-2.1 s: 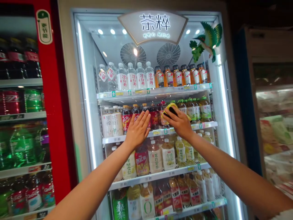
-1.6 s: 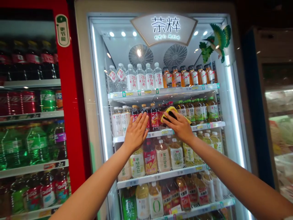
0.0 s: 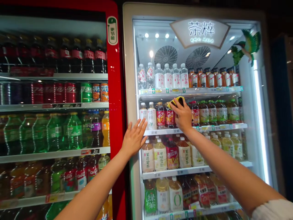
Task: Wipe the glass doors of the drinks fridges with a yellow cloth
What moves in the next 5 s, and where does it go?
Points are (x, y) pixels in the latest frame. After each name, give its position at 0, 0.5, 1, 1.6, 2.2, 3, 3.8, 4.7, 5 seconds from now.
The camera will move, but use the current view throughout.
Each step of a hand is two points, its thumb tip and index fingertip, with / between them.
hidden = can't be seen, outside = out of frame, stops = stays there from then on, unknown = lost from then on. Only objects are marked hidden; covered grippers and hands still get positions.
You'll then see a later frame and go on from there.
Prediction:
yellow cloth with black trim: (177, 103) (162, 107) (148, 106) (142, 122) (148, 123) (155, 118) (162, 115) (173, 112) (185, 122)
left hand: (147, 136)/(148, 122) (141, 142)/(141, 128) (137, 149)/(138, 134) (137, 159)/(139, 145) (137, 168)/(137, 151) (146, 148)/(147, 132) (168, 123)/(167, 110) (172, 123)/(177, 108) (182, 130)/(191, 117)
right hand: (176, 112)/(168, 104) (161, 116)/(152, 110) (144, 113)/(135, 109) (135, 131)/(127, 129) (145, 135)/(137, 133) (151, 125)/(149, 114) (192, 129)/(185, 125) (210, 131)/(203, 124) (214, 131)/(207, 125)

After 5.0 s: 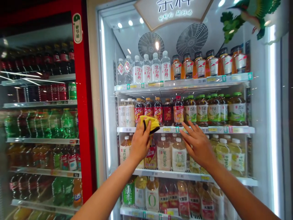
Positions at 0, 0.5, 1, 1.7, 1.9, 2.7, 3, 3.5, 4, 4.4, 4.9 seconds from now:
yellow cloth with black trim: (149, 124) (155, 121) (164, 120) (205, 114) (194, 115) (241, 122) (236, 105) (271, 104) (280, 115) (265, 120) (241, 118)
left hand: (148, 133)/(151, 119) (155, 131)/(159, 118) (161, 129)/(168, 117) (196, 123)/(212, 111) (192, 123)/(200, 109) (238, 130)/(248, 125) (232, 116)/(248, 105) (266, 113)/(281, 106) (279, 126)/(289, 122) (264, 132)/(275, 128) (241, 130)/(252, 123)
right hand: (185, 138)/(176, 130) (192, 140)/(183, 130) (204, 137)/(199, 123) (233, 137)/(225, 124) (242, 137)/(234, 124) (275, 140)/(269, 127) (283, 141)/(279, 126) outside/(277, 131) outside/(291, 140) outside outside/(291, 146)

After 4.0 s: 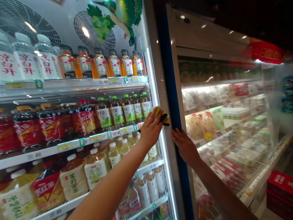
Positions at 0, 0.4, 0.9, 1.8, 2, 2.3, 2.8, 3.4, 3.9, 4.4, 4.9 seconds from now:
yellow cloth with black trim: (160, 117) (152, 123) (135, 124) (101, 145) (115, 162) (57, 164) (22, 188) (37, 202) (26, 212) outside outside
left hand: (159, 125)/(164, 121) (151, 133)/(158, 128) (136, 136)/(142, 127) (108, 156)/(108, 142) (113, 171)/(119, 159) (73, 173)/(64, 158) (42, 192)/(31, 177) (34, 215)/(44, 201) outside/(32, 211) outside/(6, 201) outside
right hand: (180, 142)/(168, 133) (182, 152)/(172, 138) (173, 152)/(166, 139) (151, 152)/(142, 141) (148, 155)/(142, 144) (137, 158)/(133, 145) (120, 169)/(111, 156) (92, 180)/(76, 168) (93, 180)/(81, 165) (39, 199)/(24, 185) (35, 203)/(15, 189)

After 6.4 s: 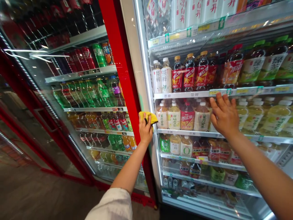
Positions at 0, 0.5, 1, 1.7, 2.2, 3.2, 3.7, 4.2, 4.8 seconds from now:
yellow cloth with black trim: (148, 119) (172, 125) (179, 131) (184, 108) (203, 109) (229, 113) (250, 118) (269, 121) (290, 140)
left hand: (150, 126)/(150, 116) (167, 130)/(175, 124) (177, 135)/(186, 134) (183, 119)/(189, 109) (201, 119)/(210, 109) (226, 123)/(238, 112) (243, 125)/(259, 117) (263, 130)/(278, 123) (292, 144)/outside
right hand: (210, 114)/(210, 98) (207, 122)/(207, 106) (211, 138)/(207, 123) (225, 144)/(222, 126) (245, 145)/(240, 128) (273, 148)/(261, 132) (292, 148)/(271, 133) outside/(289, 136) outside

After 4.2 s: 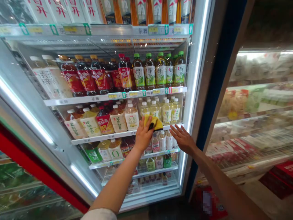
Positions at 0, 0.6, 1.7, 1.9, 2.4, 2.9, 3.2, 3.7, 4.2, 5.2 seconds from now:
yellow cloth with black trim: (152, 123) (168, 134) (194, 111) (192, 130) (184, 137) (174, 142) (158, 130) (144, 144) (132, 149) (119, 155)
left hand: (150, 131)/(156, 124) (168, 137)/(170, 137) (194, 119)/(196, 119) (191, 133)/(194, 133) (185, 139)/(188, 138) (174, 146)/(176, 146) (160, 138)/(165, 130) (145, 152)/(151, 141) (135, 158)/(138, 144) (116, 164)/(120, 150)
right hand: (179, 137)/(169, 130) (191, 135)/(183, 127) (195, 148)/(187, 138) (194, 151)/(188, 142) (193, 154)/(188, 143) (193, 150)/(190, 138) (192, 148)/(189, 137) (182, 150)/(179, 139) (165, 153)/(161, 141) (142, 160)/(135, 148)

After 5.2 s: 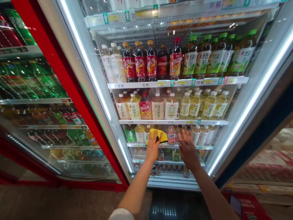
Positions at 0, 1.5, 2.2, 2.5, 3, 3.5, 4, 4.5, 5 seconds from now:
yellow cloth with black trim: (157, 136) (116, 135) (117, 137) (116, 145) (122, 143) (145, 142) (138, 142) (152, 142) (148, 144)
left hand: (153, 144)/(160, 132) (119, 146)/(118, 132) (114, 145)/(120, 136) (115, 148)/(121, 142) (120, 146)/(127, 143) (142, 150)/(146, 142) (134, 149)/(139, 143) (141, 150)/(149, 146) (133, 149)/(141, 145)
right hand: (182, 145)/(179, 133) (164, 148)/(160, 138) (141, 156)/(132, 144) (140, 159)/(131, 147) (142, 159)/(137, 146) (146, 158)/(150, 148) (138, 151)/(141, 141) (151, 150)/(154, 140) (145, 150)/(142, 144)

